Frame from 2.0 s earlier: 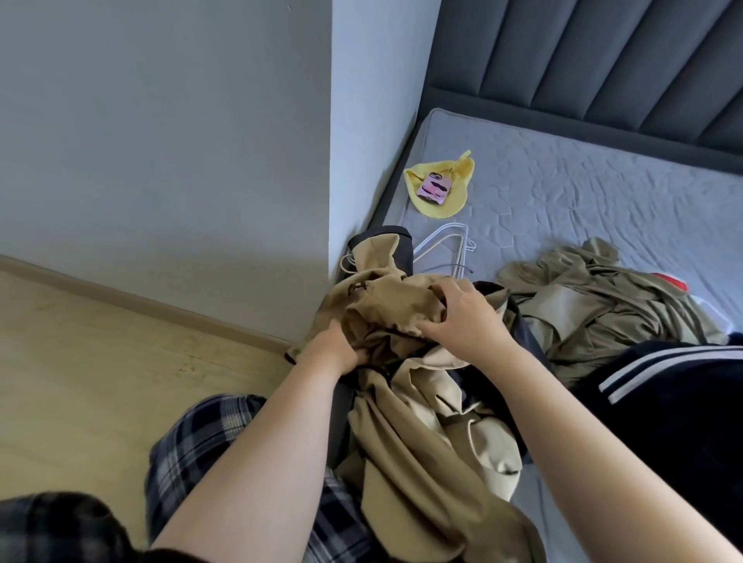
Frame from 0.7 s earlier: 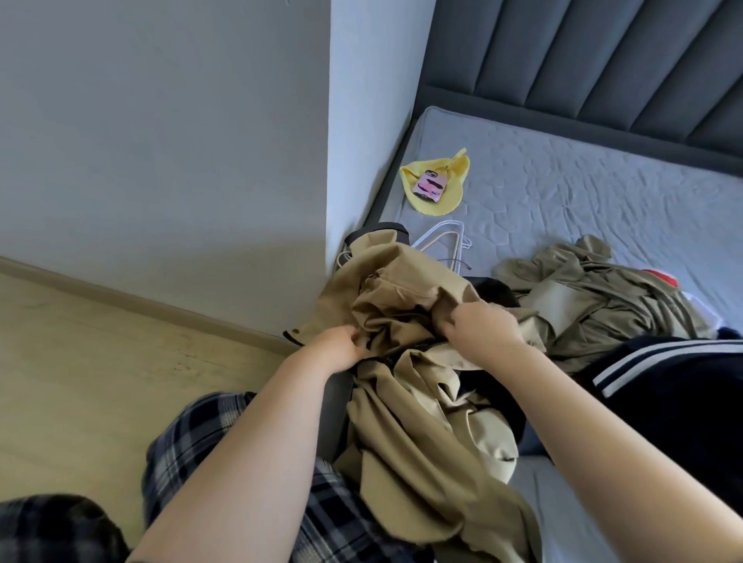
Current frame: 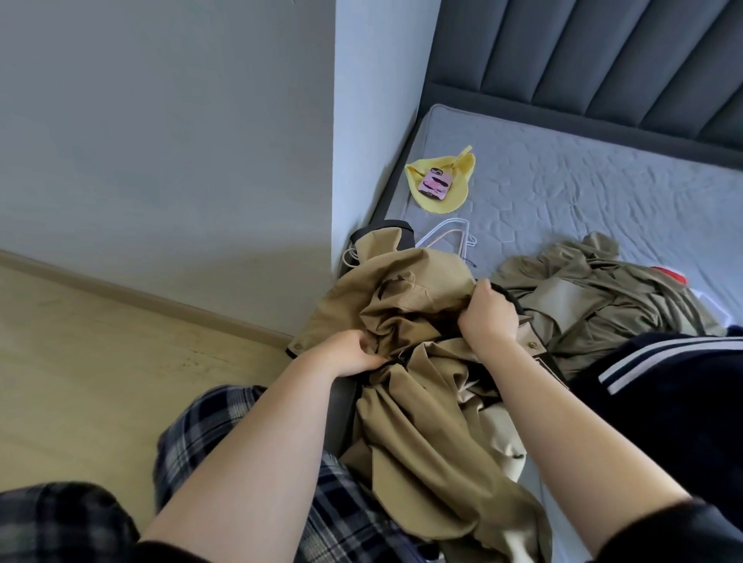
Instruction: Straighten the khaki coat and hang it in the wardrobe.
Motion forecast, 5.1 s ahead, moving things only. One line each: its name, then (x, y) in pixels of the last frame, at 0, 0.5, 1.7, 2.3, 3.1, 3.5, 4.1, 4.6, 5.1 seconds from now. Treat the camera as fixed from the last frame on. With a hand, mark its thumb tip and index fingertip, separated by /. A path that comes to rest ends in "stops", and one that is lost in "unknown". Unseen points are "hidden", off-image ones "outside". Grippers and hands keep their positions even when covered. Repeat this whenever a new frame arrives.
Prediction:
khaki coat with black sleeves: (424, 389) (420, 382) (427, 393) (440, 340) hidden hidden outside outside outside
left hand: (389, 358)/(375, 356) (367, 296)/(360, 273) (395, 319)/(401, 301) (396, 117)/(414, 105) unknown
right hand: (475, 310)/(479, 297) (492, 292)/(473, 292) (503, 296)/(495, 281) (500, 117)/(491, 134) unknown

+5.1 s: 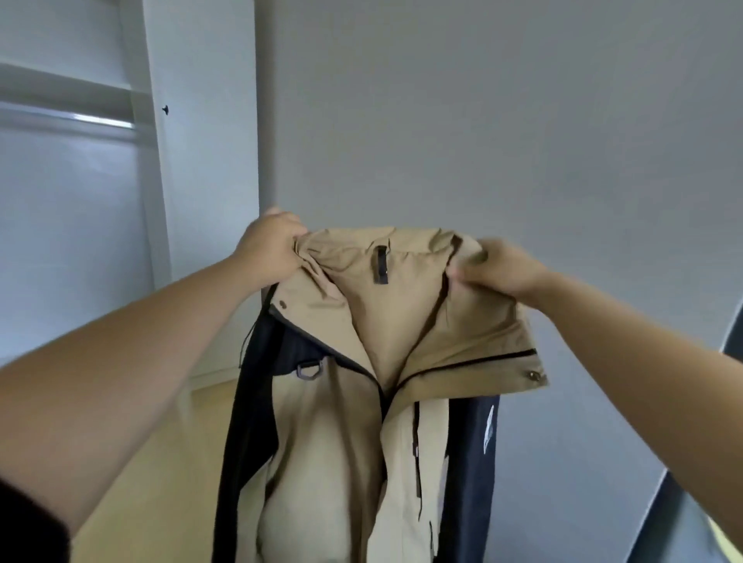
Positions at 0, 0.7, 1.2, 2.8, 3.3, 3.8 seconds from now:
khaki coat with black sleeves: (371, 418) (391, 428) (402, 411) outside outside outside
left hand: (296, 256)/(294, 261) (292, 272)/(295, 277) (306, 236)/(310, 237) outside outside outside
right hand: (450, 279)/(457, 278) (491, 284)/(486, 285) (512, 259)/(512, 264) unknown

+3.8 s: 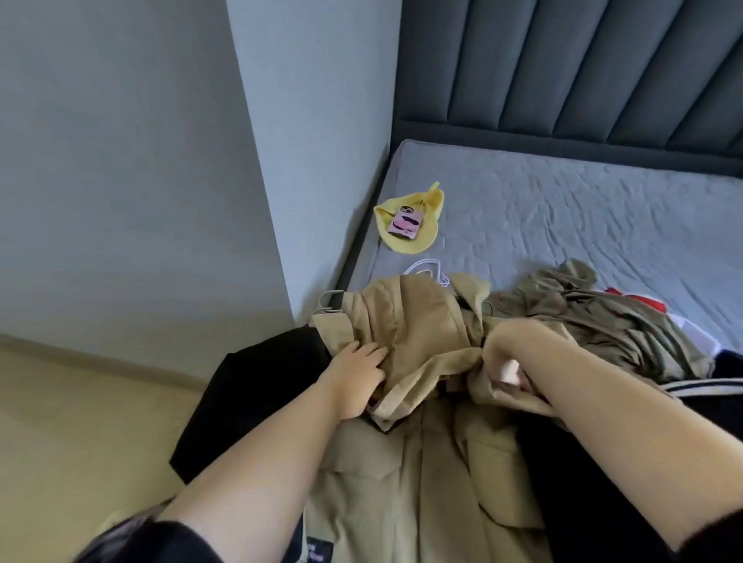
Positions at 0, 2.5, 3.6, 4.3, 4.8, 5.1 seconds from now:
khaki coat with black sleeves: (418, 435) (401, 439) (386, 439) (403, 440) (410, 449) (411, 439)
pale pink wire hanger: hidden (434, 250) (417, 273) (448, 254) (472, 278) (468, 270)
bunch of white wire hangers: (430, 269) (443, 248) (485, 278) stops
left hand: (371, 386)/(383, 370) (390, 393)/(385, 352) (376, 371)/(377, 358) (381, 387)/(378, 337) (367, 387)/(374, 354) (356, 378)/(363, 360)
right hand: (499, 369)/(505, 374) (465, 261)/(459, 257) (358, 306)/(343, 291) (388, 242)/(397, 257) (392, 298)/(404, 294) (421, 293)/(416, 295)

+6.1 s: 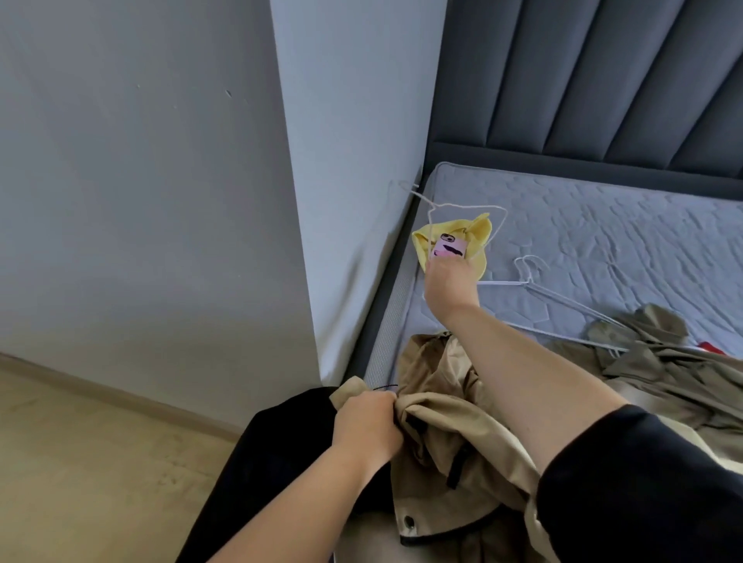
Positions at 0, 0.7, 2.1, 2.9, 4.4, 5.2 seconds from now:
khaki coat with black sleeves: (435, 493) (488, 468) (481, 500) outside (528, 560) outside
pale pink wire hanger: (462, 228) (600, 137) (493, 325) (535, 325) (595, 342) (506, 377)
left hand: (389, 415)/(396, 413) (451, 258)/(417, 236) (395, 374)/(409, 376) (451, 412)/(464, 448) (426, 319)/(428, 318) (414, 416)/(411, 378)
right hand: (442, 271)/(431, 282) (563, 219)/(553, 231) (626, 391)/(633, 340) (567, 231)/(550, 282) (621, 273)/(632, 311) (446, 328)/(497, 383)

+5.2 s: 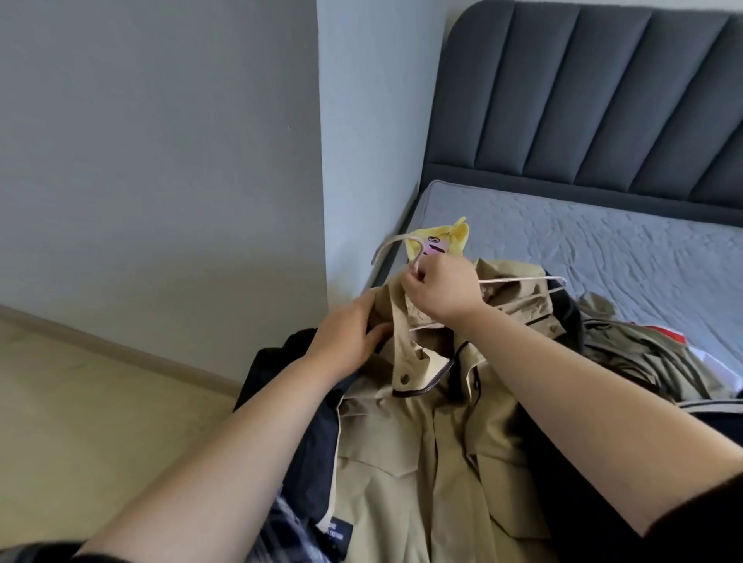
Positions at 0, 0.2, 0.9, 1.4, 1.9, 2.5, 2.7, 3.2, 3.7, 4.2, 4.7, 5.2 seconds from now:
khaki coat with black sleeves: (424, 430) (429, 439) (419, 439) (419, 436) (425, 430) (417, 442) (406, 447) (403, 456) (381, 438) (234, 306) outside outside
pale pink wire hanger: (441, 290) (401, 309) (333, 334) (345, 339) (355, 347) (349, 348) (344, 345) (340, 348) (344, 297) (187, 30) outside outside
left hand: (390, 322)/(389, 302) (364, 314)/(371, 325) (312, 352)/(315, 349) (308, 355)/(310, 357) (320, 365)/(317, 362) (337, 389)/(347, 361) (329, 382)/(343, 359) (326, 357)/(331, 359) (290, 288)/(308, 305) (72, 75)/(73, 70) unknown
right hand: (409, 265)/(434, 290) (388, 271)/(397, 286) (446, 311)/(451, 309) (497, 281)/(483, 280) (504, 277)/(504, 280) (348, 328)/(339, 324) (354, 304)/(347, 310) (390, 335)/(387, 338) (401, 290)/(393, 286) (266, 7)/outside outside outside

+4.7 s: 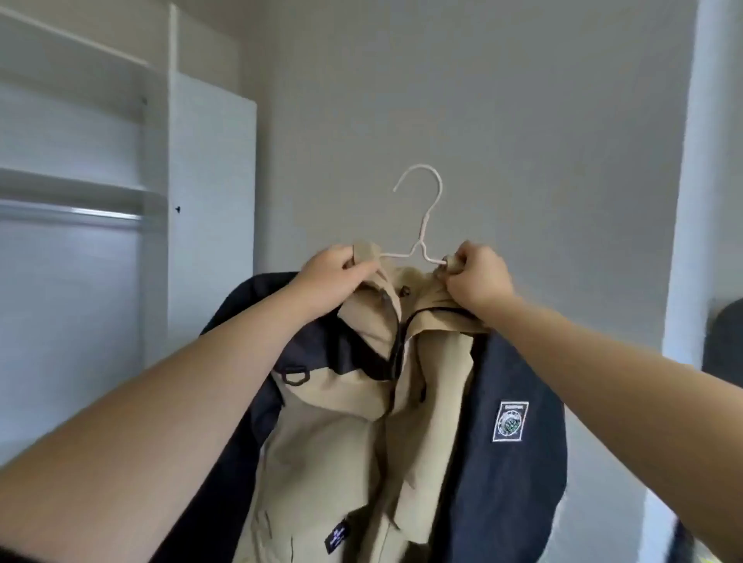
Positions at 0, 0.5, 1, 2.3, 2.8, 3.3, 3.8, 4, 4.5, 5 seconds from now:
khaki coat with black sleeves: (389, 418) (329, 500) (352, 553) (340, 556) outside outside outside outside (384, 560) outside
pale pink wire hanger: (416, 273) (361, 355) (380, 408) (374, 417) (387, 431) (396, 449) (399, 456) (391, 449) (408, 411) (432, 431)
left hand: (374, 258)/(365, 273) (285, 343)/(295, 340) (313, 446)/(307, 445) (330, 420)/(311, 405) (314, 435)/(334, 397) (333, 439)/(319, 437) (330, 437)/(339, 403) (316, 435)/(321, 409) (332, 391)/(333, 409) (369, 434)/(360, 435)
right hand: (448, 266)/(455, 266) (394, 348)/(398, 350) (415, 396)/(421, 403) (381, 508)/(374, 520) (424, 432)/(436, 437) (445, 423)/(439, 449) (416, 432)/(431, 446) (415, 451)/(421, 465) (455, 409)/(462, 429) (473, 423)/(485, 441)

